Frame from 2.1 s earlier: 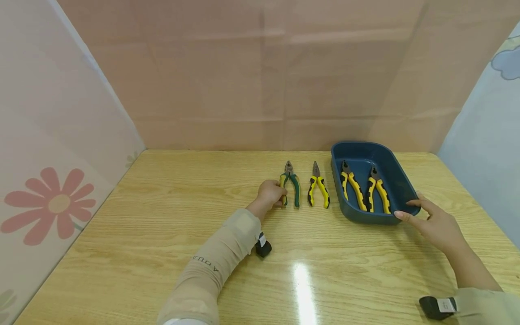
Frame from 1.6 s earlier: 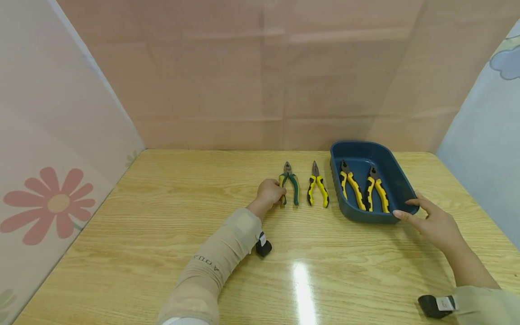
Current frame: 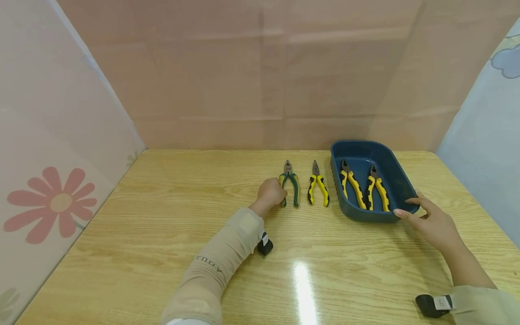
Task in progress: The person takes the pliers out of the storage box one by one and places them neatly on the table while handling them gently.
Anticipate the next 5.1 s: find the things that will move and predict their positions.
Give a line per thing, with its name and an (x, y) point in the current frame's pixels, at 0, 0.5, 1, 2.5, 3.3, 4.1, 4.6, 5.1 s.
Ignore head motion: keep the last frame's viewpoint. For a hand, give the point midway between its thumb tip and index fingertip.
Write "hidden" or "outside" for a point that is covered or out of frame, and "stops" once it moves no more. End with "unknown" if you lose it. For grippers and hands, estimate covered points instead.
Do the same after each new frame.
left hand: (287, 195) (291, 196) (297, 187) (338, 187) (354, 188) (368, 188) (374, 195) (378, 193)

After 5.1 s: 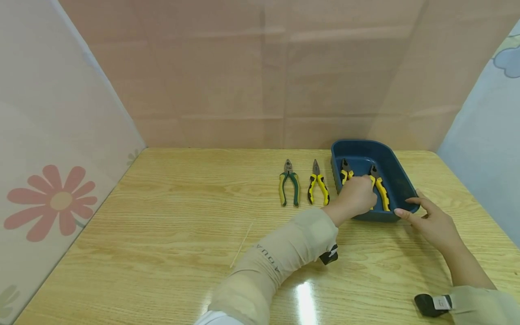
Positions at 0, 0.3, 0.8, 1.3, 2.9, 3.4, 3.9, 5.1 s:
yellow and black combination pliers: (348, 174) (348, 174) (348, 174) (348, 174) hidden (355, 176) hidden (361, 182)
left hand: (378, 192) (380, 197) (379, 204) (374, 197) unknown

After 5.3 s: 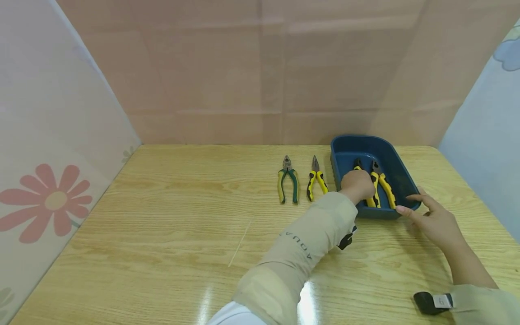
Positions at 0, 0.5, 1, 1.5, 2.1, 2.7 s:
yellow and black combination pliers: (363, 181) (365, 181) (367, 178) (370, 175) (367, 171) (352, 166)

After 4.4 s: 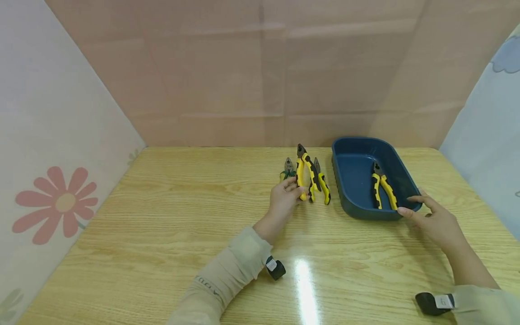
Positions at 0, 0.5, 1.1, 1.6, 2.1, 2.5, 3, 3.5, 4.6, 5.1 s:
yellow and black combination pliers: hidden (290, 173) (278, 176) (270, 177) (263, 180) stops

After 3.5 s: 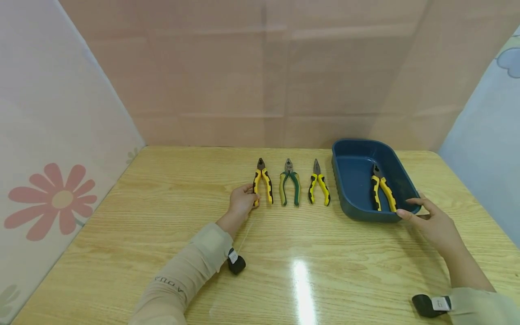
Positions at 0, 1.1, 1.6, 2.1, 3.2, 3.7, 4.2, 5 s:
left hand: (259, 190) (259, 193) (260, 195) (264, 190) (304, 185) (322, 182) (342, 185) (375, 184)

